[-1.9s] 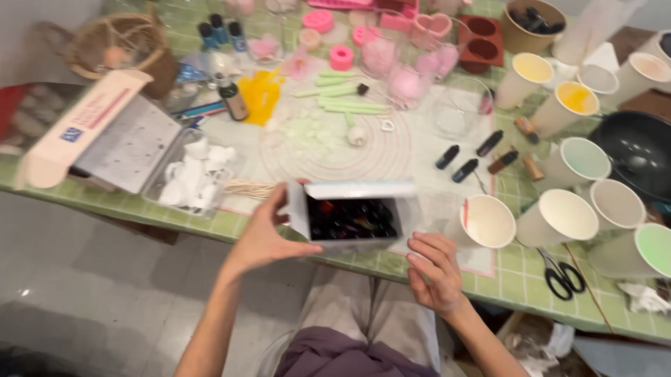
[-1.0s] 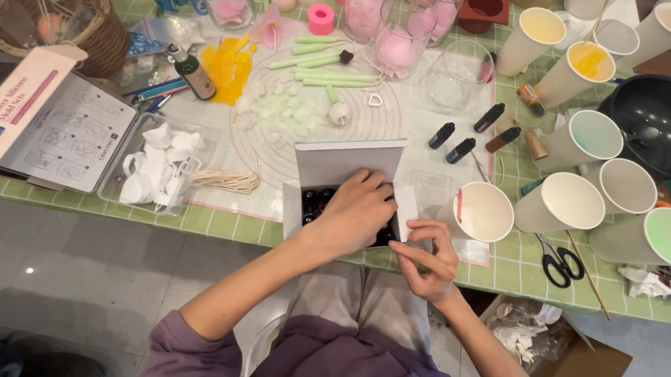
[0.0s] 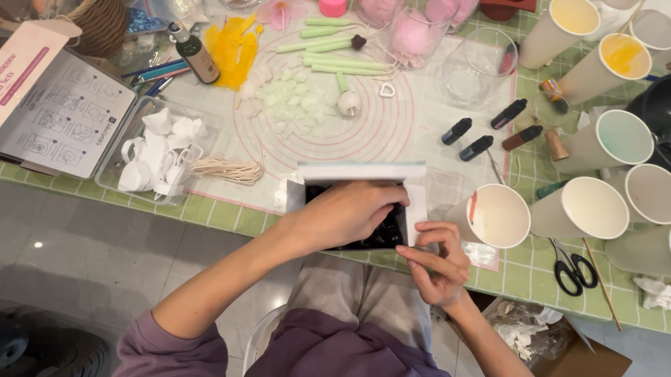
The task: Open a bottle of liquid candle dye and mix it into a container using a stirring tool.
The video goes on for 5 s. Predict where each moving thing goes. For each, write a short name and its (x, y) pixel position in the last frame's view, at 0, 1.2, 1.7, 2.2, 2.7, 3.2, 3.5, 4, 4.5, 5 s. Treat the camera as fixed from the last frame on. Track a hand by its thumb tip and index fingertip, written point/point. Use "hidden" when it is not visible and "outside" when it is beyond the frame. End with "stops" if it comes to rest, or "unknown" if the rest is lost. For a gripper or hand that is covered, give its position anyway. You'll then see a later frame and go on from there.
dye bottle with purple label: hidden hidden hidden (318, 230) (313, 223) (315, 223) (312, 225) (310, 233) (308, 231) (305, 228)
dark dye bottle with black cap: hidden (386, 194) (386, 194) (386, 194) (386, 194) (397, 179) (392, 181) hidden hidden hidden
left hand: (388, 211)/(404, 203) (310, 207)/(325, 198) (326, 239)/(337, 234) (339, 220)/(327, 210) (340, 208)/(324, 201) (335, 216)/(322, 203) (330, 218)/(322, 204) (312, 233)/(328, 217) (315, 236)/(324, 234) (330, 200)/(328, 195)
right hand: (409, 259)/(400, 247) (408, 248)/(396, 232) (413, 234)/(386, 238) (402, 240)/(394, 236) (383, 236)/(376, 223) (391, 216)/(394, 202) (398, 220)/(387, 209) (407, 213)/(389, 201) (409, 216)/(394, 201) (415, 220)/(395, 206)

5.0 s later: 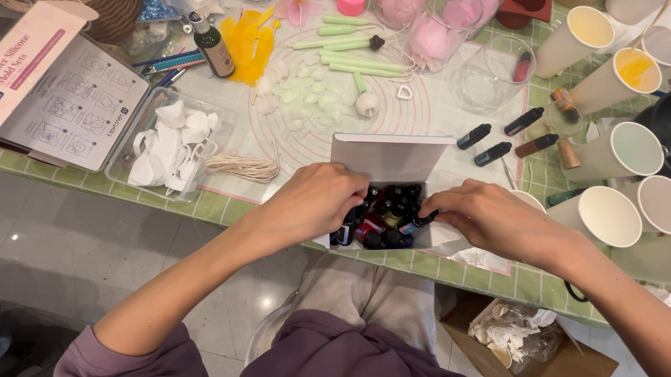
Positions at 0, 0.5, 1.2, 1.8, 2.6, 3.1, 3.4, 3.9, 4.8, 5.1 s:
dye bottle with blue label: (414, 223) (413, 224) (413, 226) (413, 225) (415, 226) (425, 214) (441, 195) (432, 194) (558, 256) (550, 288)
small black bottle cap: (428, 217) (426, 217) (425, 222) (425, 221) (426, 222) (442, 209) (460, 192) (469, 184) outside (636, 315)
dye bottle with purple label: (346, 230) (348, 233) (367, 246) (367, 246) (367, 246) (367, 246) (367, 246) hidden hidden hidden
left hand: (356, 202)/(354, 197) (356, 215)/(362, 209) (341, 221)/(344, 204) (334, 202)/(347, 184) (332, 219)/(336, 221) (366, 215)/(391, 190) (362, 227)/(389, 218) (441, 224)/(443, 180) (529, 242)/(548, 252) (539, 285)/(533, 294)
right hand: (439, 226)/(419, 211) (433, 227)/(417, 208) (428, 233)/(416, 213) (428, 229)/(419, 212) (429, 230)/(417, 212) (448, 216)/(432, 199) (467, 198)/(456, 182) (472, 186)/(459, 173) (610, 281)/(594, 277) (583, 303)/(580, 280)

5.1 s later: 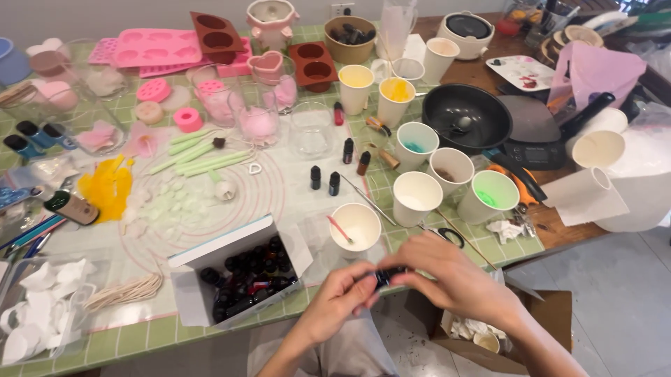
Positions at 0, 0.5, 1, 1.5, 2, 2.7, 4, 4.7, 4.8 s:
dye bottle with blue label: (380, 279) (390, 287) (388, 275) (391, 273) (392, 274) (435, 275) (504, 282) (478, 272) (472, 272)
small black bottle cap: (395, 273) (420, 248) (405, 247) stops
black-handled scissors: (445, 236) (445, 236) (445, 236) (444, 243) (453, 241) (480, 299) (555, 327) (522, 319) (518, 321)
small blue nozzle tip: hidden (394, 282) (391, 253) (396, 251) (399, 254) (455, 273) (572, 280) hidden hidden
left hand: (374, 280)/(383, 288) (385, 289)/(401, 287) (374, 261)/(404, 279) (376, 260)/(408, 281) (378, 261)/(406, 283) (438, 283)/(439, 274) (505, 287)/(509, 278) (478, 278)/(481, 272) (472, 278)/(477, 271)
right hand: (395, 279)/(388, 262) (423, 257)/(423, 240) (457, 252)/(462, 238) (444, 251)/(452, 239) (456, 247)/(463, 238) (460, 321)/(485, 304) (579, 325)/(555, 358) (503, 321)/(522, 332) (499, 322)/(522, 333)

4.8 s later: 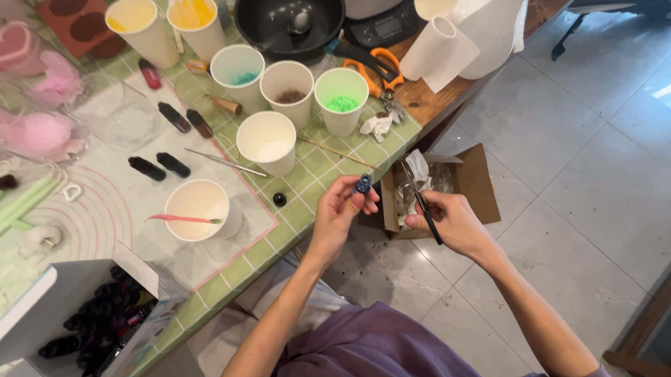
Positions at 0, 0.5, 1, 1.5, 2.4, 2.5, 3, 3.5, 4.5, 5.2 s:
dye bottle with blue label: (362, 185) (360, 202) (412, 265) (463, 294) (451, 205) (449, 206) (410, 229) (388, 219) (386, 174) (329, 171)
black-handled scissors: (424, 207) (419, 214) (450, 271) (498, 311) (468, 205) (464, 206) (424, 226) (403, 212) (420, 164) (377, 173)
small blue nozzle tip: hidden hidden hidden hidden hidden hidden hidden hidden (351, 174) (296, 157)
left hand: (362, 193)/(367, 181) (362, 213)/(363, 195) (411, 276)/(412, 256) (461, 304)/(456, 280) (341, 295)/(339, 291) (340, 293)/(337, 289) (338, 273)/(339, 279) (327, 268)/(325, 272) (351, 181)/(345, 170) (291, 166)/(288, 122)
right hand: (406, 218)/(429, 217) (400, 233)/(427, 223) (415, 284)/(420, 245) (459, 310)/(466, 285) (451, 214)/(450, 200) (448, 214)/(447, 201) (422, 229)/(417, 225) (393, 224)/(387, 217) (389, 183)/(381, 169) (328, 189)/(328, 159)

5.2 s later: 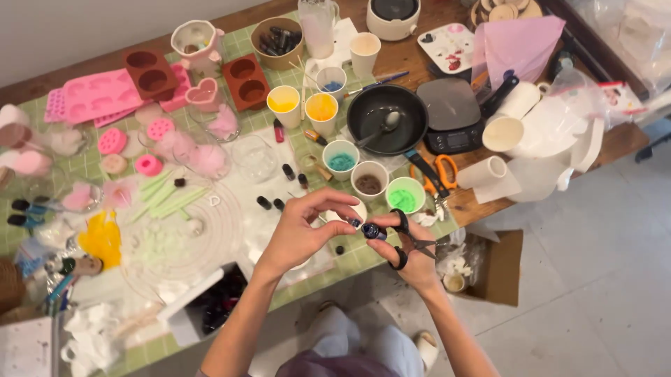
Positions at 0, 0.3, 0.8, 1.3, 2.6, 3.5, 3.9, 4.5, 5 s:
dye bottle with blue label: (373, 231) (357, 217) (352, 227) (348, 258) (389, 276) (486, 276) (484, 273) (445, 272) (408, 268)
black-handled scissors: (408, 241) (387, 227) (382, 236) (379, 274) (420, 296) (513, 300) (515, 294) (480, 287) (441, 278)
small blue nozzle tip: (354, 223) (340, 207) hidden hidden (391, 270) (489, 268) (491, 260) (450, 263) (410, 255)
left hand: (350, 228)/(354, 200) (337, 213)/(340, 199) (332, 230)/(338, 221) (335, 267)/(333, 265) (329, 260)/(368, 265) (445, 201)/(447, 197) (450, 217)/(452, 209) (442, 278)/(441, 270) (394, 266)/(394, 250)
right hand: (370, 244)/(374, 223) (353, 229)/(359, 209) (349, 236)/(354, 220) (348, 265)/(352, 252) (390, 286)/(396, 271) (482, 283)/(491, 275) (491, 280)/(489, 263) (453, 274)/(451, 262) (412, 272)/(412, 260)

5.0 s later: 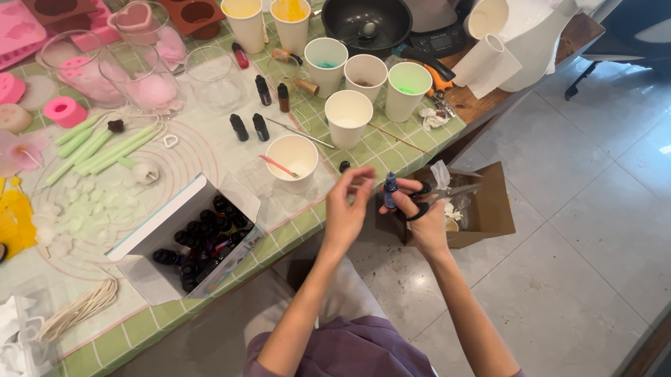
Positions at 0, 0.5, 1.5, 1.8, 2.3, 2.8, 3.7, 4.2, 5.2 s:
dye bottle with blue label: (390, 192) (415, 189) (297, 272) (235, 304) (213, 305) (228, 287) (226, 288) (240, 284) (234, 254)
small black bottle cap: (344, 167) hidden hidden (208, 310) (190, 310) (215, 286) (210, 279) (225, 276) hidden
black-handled scissors: (430, 196) (447, 190) (326, 252) (280, 284) (267, 282) (269, 269) (264, 249) (269, 244) (270, 272)
small blue nozzle tip: (391, 176) (421, 169) hidden hidden hidden hidden hidden hidden hidden
left hand: (375, 185)/(373, 167) (352, 172)/(355, 159) (254, 290)/(253, 281) (212, 315)/(206, 301) (187, 316)/(185, 300) (188, 313)/(185, 288) (206, 302)/(188, 275) (200, 291)/(200, 276) (160, 279)/(162, 255)
right hand: (396, 194)/(394, 182) (430, 184)/(415, 183) (298, 276)/(297, 266) (251, 314)/(245, 295) (233, 308)/(229, 292) (237, 291)/(235, 279) (243, 269)/(240, 273) (253, 257)/(250, 269) (255, 261)/(241, 256)

